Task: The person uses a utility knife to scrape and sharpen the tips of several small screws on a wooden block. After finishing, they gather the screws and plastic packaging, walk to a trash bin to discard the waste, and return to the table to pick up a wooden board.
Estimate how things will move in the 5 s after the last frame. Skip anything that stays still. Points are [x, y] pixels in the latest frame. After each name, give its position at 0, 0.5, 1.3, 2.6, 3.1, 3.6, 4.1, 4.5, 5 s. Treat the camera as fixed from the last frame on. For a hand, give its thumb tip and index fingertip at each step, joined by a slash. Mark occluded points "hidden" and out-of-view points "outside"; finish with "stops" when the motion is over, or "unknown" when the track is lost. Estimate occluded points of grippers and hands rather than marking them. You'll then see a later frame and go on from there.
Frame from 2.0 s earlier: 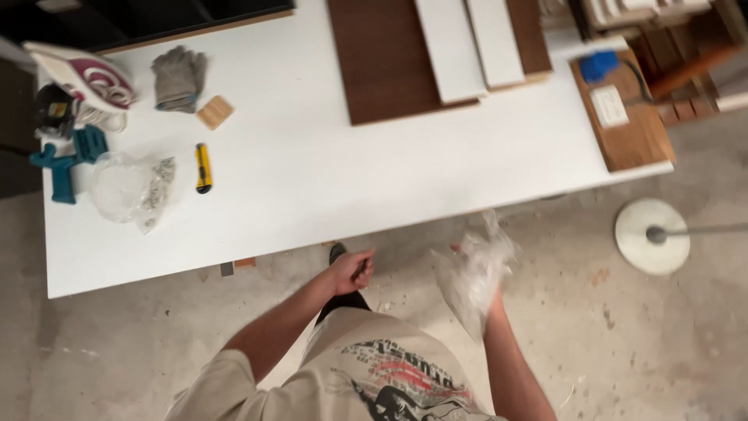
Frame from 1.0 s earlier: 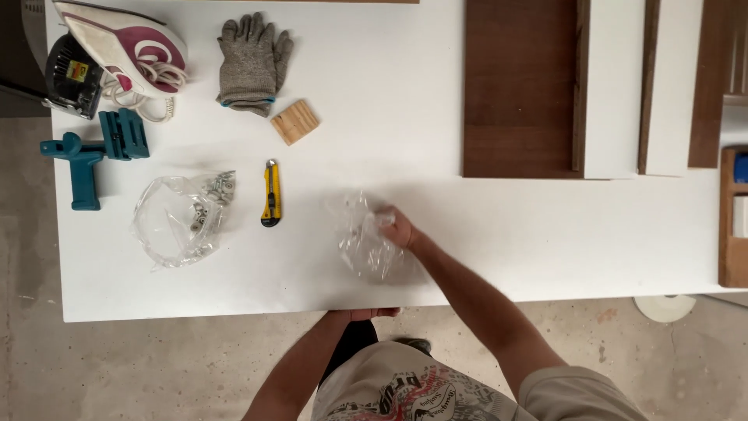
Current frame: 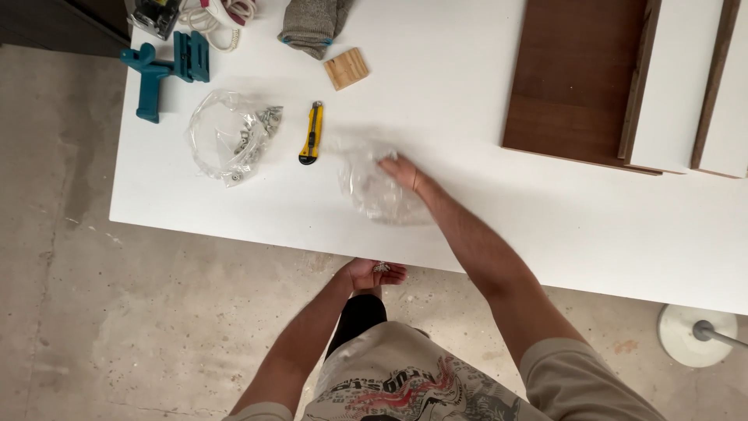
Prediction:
empty clear plastic bag: [376, 184] [390, 279] outside outside outside outside outside outside outside
handful of small screws and scraps: [382, 269] [467, 326] outside outside outside outside outside outside hidden
left hand: [387, 260]/[405, 265] [380, 249]/[393, 255] outside outside outside outside outside outside outside
right hand: [376, 160]/[374, 159] [391, 249]/[391, 246] outside outside outside outside outside outside outside

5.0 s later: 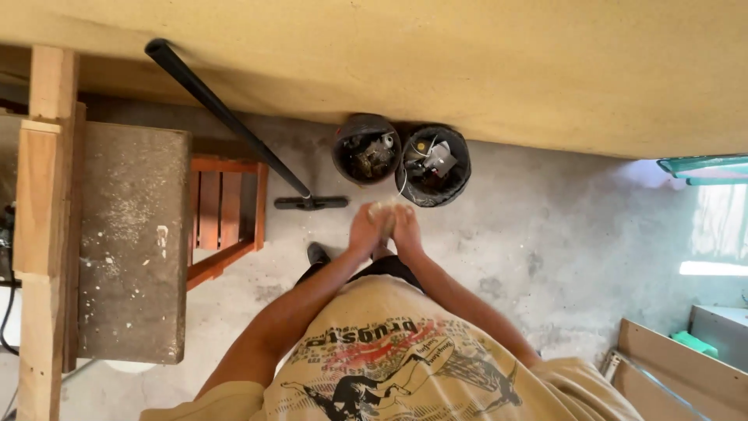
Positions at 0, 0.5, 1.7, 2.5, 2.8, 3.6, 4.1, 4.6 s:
empty clear plastic bag: [383, 216] [390, 181] hidden hidden hidden hidden hidden hidden
left hand: [390, 208]/[380, 207] [391, 197]/[363, 192] outside outside outside outside outside outside
right hand: [398, 204]/[406, 206] [391, 188]/[404, 175] outside outside outside outside outside outside

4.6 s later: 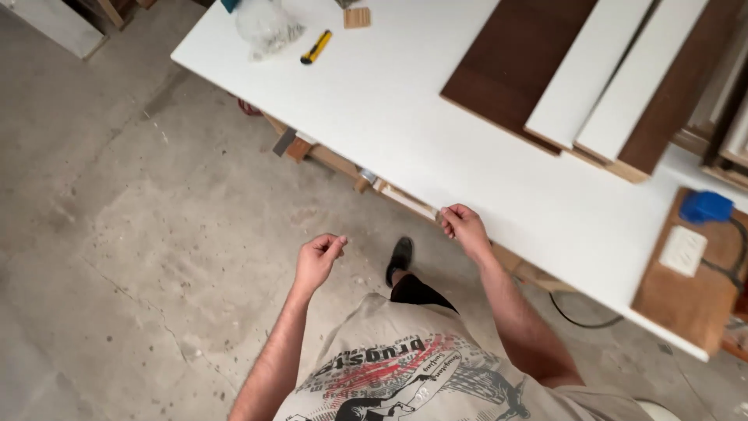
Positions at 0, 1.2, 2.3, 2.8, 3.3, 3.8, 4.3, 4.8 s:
clear plastic bag of screws: [267, 28] [273, 38] [218, 35] [218, 35] [218, 35] [218, 35] [218, 35] hidden
yellow utility knife: [317, 47] [317, 47] [269, 39] [242, 54] [239, 45] [238, 53] [238, 53] hidden
small wooden block: [356, 18] [356, 18] [356, 18] [305, 37] [255, 13] [255, 13] [255, 13] hidden
left hand: [343, 243]/[343, 253] [271, 48]/[272, 42] [264, 60]/[264, 43] [238, 75]/[243, 66] [238, 70]/[243, 60] [307, 110]/[315, 107] [379, 160]/[378, 124] [483, 245]/[502, 232]
right hand: [443, 215]/[443, 222] [271, 26]/[302, 51] [290, 52]/[306, 50] [308, 55]/[317, 41] [308, 92]/[309, 89] [373, 156]/[372, 158] [433, 246]/[431, 249] [468, 240]/[480, 245]

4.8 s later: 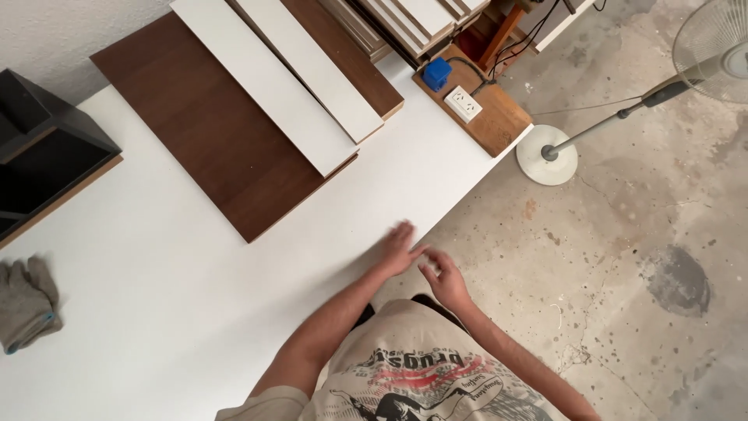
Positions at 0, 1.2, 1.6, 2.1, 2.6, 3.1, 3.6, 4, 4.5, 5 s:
left hand: [423, 248]/[410, 223] [380, 240]/[388, 246] [369, 248]/[377, 256] [352, 248]/[357, 253] [346, 240]/[331, 249] [360, 252]/[336, 261] [358, 251]/[336, 260] [360, 250]/[339, 259] [355, 249]/[336, 258] [353, 245]/[337, 256]
right hand: [420, 265]/[425, 253] [332, 128]/[338, 96] [337, 123]/[338, 89] [347, 126]/[350, 96] [403, 173]/[405, 144] [409, 187]/[408, 157] [411, 182]/[409, 155] [410, 184]/[407, 154] [428, 68]/[449, 25] [425, 94]/[436, 50]

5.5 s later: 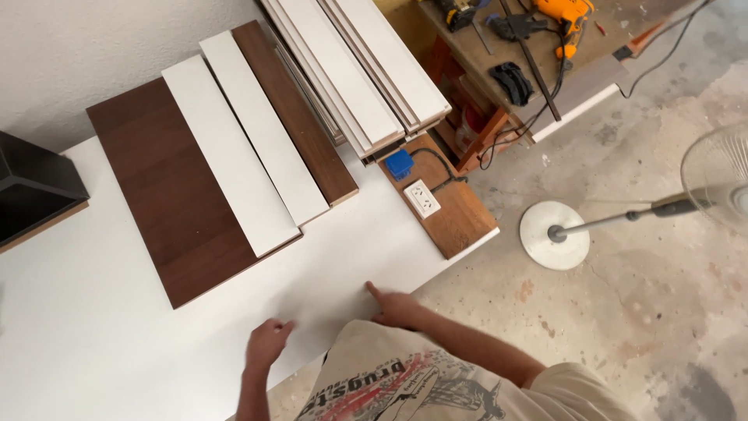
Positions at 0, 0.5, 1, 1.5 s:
left hand: [292, 325]/[285, 336] [413, 329]/[401, 295] [486, 285]/[504, 288] [618, 296]/[612, 297]
right hand: [372, 320]/[367, 281] [392, 275]/[362, 300] [480, 360]/[487, 308] [611, 323]/[609, 299]

